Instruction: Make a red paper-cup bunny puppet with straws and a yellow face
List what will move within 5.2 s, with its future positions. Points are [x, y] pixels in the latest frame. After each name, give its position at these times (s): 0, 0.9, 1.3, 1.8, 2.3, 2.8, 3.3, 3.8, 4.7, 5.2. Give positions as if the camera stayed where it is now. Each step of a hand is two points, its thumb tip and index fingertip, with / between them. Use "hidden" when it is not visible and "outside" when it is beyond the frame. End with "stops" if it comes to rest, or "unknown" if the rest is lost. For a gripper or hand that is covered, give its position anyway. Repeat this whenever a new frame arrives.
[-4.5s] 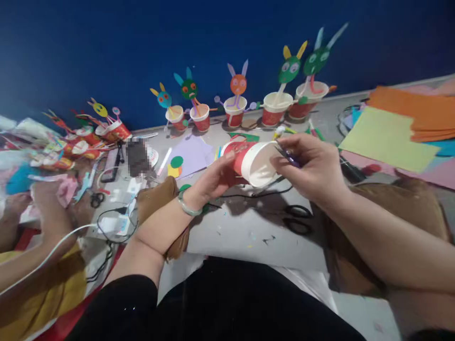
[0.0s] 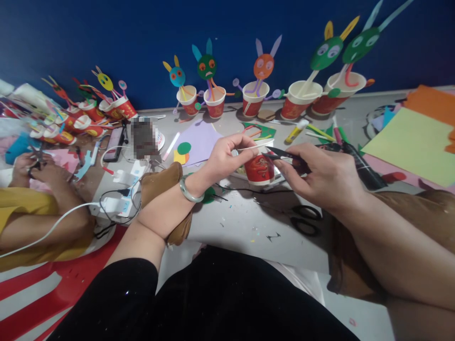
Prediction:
red paper cup: [259, 163] [260, 153] [263, 159] [265, 164] [264, 167] [262, 165] [263, 157] [262, 157] [263, 160] [266, 157]
right hand: [276, 160]/[279, 155] [276, 160]/[286, 160] [277, 159]/[288, 159] [279, 160]/[292, 164] [279, 165]/[289, 168] [280, 159]/[288, 158] [280, 158]/[287, 158] [278, 158]/[284, 167] [279, 161]/[288, 166] [277, 161]/[283, 164]

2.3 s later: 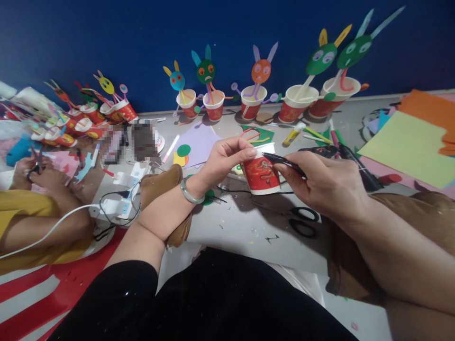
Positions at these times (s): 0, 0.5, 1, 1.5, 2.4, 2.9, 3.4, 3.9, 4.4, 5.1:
red paper cup: [262, 170] [260, 167] [261, 159] [260, 159] [261, 162] [264, 159] [265, 158] [262, 171] [255, 182] [253, 185]
small dark thread snips: [284, 162] [292, 161] [288, 159] [285, 161] [284, 162] [286, 162] [285, 163] [290, 164] [287, 169] [287, 173]
left hand: [261, 148]/[246, 157] [258, 143]/[247, 154] [264, 149]/[252, 155] [261, 151]/[250, 156] [259, 149]/[248, 155] [263, 154]/[250, 158] [266, 153]/[250, 160] [262, 148]/[248, 159] [265, 157]/[247, 165] [266, 161]/[244, 167]
right hand: [276, 167]/[286, 170] [278, 162]/[285, 161] [278, 160]/[284, 160] [276, 161]/[282, 169] [277, 163]/[285, 168] [274, 163]/[281, 166] [278, 164]/[285, 170] [280, 161]/[290, 166] [278, 171]/[287, 169] [279, 175]/[290, 178]

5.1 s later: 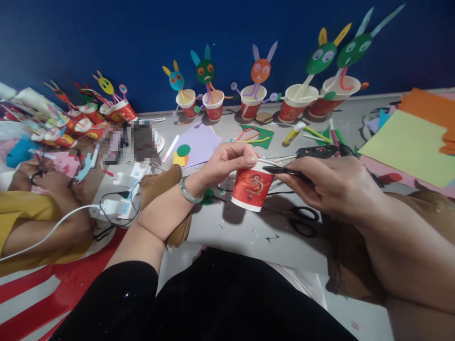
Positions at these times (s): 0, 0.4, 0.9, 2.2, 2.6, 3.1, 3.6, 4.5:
red paper cup: [252, 185] [251, 186] [250, 188] [274, 186] [268, 156] [272, 145] [277, 158] [273, 134]
small dark thread snips: [287, 172] [288, 173] [287, 175] [302, 159] [308, 151] [305, 149] [317, 142] [337, 127]
left hand: [265, 160]/[243, 167] [268, 156]/[246, 168] [269, 158]/[245, 170] [274, 181]/[262, 175] [264, 143]/[249, 151] [268, 148]/[252, 153] [276, 169]/[268, 165] [267, 140]/[253, 152]
right hand: [278, 175]/[289, 177] [277, 175]/[289, 175] [276, 177]/[288, 178] [269, 168]/[286, 165] [276, 156]/[297, 152] [275, 154]/[305, 146] [280, 149]/[312, 140] [309, 135]/[329, 134]

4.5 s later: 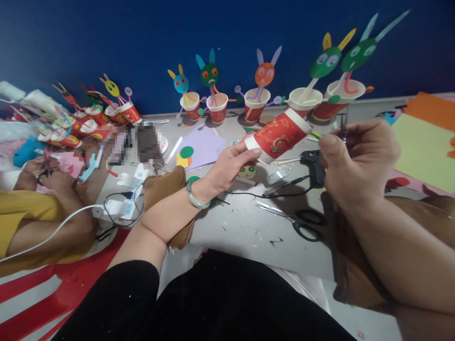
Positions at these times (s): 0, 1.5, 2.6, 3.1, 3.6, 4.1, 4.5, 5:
red paper cup: [278, 136] [275, 148] [263, 142] [259, 143] [259, 145] [266, 146] stops
small dark thread snips: [343, 131] [325, 142] [289, 165] [285, 169] [285, 168] [291, 164] [293, 162] [294, 161]
left hand: [272, 143]/[257, 155] [279, 155]/[262, 157] [270, 167]/[250, 175] [269, 166]/[251, 177] [271, 167]/[254, 179] [274, 164]/[257, 171] [273, 164]/[262, 168] [270, 166]/[264, 167]
right hand: [314, 139]/[334, 137] [286, 147]/[318, 142] [277, 170]/[284, 165] [275, 172]/[278, 168] [275, 173]/[277, 173] [279, 168]/[280, 165] [281, 167]/[283, 163] [281, 166]/[284, 161]

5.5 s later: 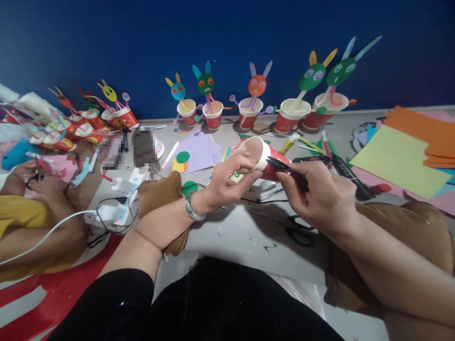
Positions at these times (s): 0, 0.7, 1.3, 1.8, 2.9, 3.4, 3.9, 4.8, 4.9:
red paper cup: [263, 158] [265, 161] [268, 170] [262, 183] [247, 198] [257, 182] [251, 179] [250, 187] [251, 188]
small dark thread snips: [287, 170] [288, 171] [290, 171] [291, 173] [286, 187] [297, 174] [283, 177] [276, 182] [276, 183]
left hand: [262, 178]/[256, 172] [262, 177]/[254, 172] [264, 175]/[252, 170] [258, 164]/[252, 166] [256, 170]/[243, 176] [255, 155]/[244, 165] [258, 165]/[248, 167] [260, 176]/[247, 174] [260, 176]/[247, 173]
right hand: [277, 173]/[279, 170] [279, 174]/[280, 172] [282, 172]/[286, 172] [282, 175]/[288, 177] [281, 188]/[283, 188] [286, 177]/[295, 178] [275, 180]/[282, 181] [275, 183]/[290, 194] [276, 184]/[288, 194]

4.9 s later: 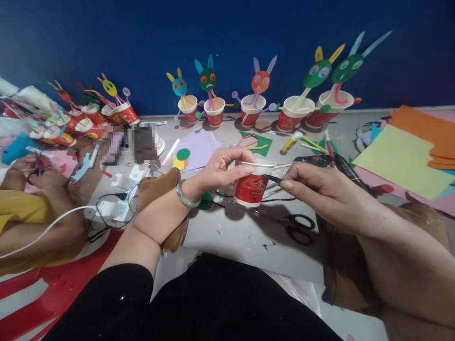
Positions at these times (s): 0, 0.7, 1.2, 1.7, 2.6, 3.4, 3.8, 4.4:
red paper cup: [252, 186] [254, 180] [271, 156] [269, 157] [273, 159] [279, 157] [279, 156] [276, 154]
small dark thread snips: [277, 181] [280, 176] [288, 168] [284, 170] [281, 171] [274, 171] [275, 171] [288, 165]
left hand: [261, 174]/[248, 171] [264, 171]/[250, 168] [262, 155]/[254, 156] [261, 159]/[256, 159] [266, 162]/[258, 165] [267, 162]/[257, 165] [267, 162]/[256, 163] [262, 157]/[256, 155]
right hand: [277, 182]/[289, 192] [276, 177]/[289, 186] [283, 172]/[292, 172] [278, 173]/[286, 174] [276, 175]/[277, 176] [271, 176]/[274, 179] [271, 175]/[275, 180] [280, 169]/[290, 172]

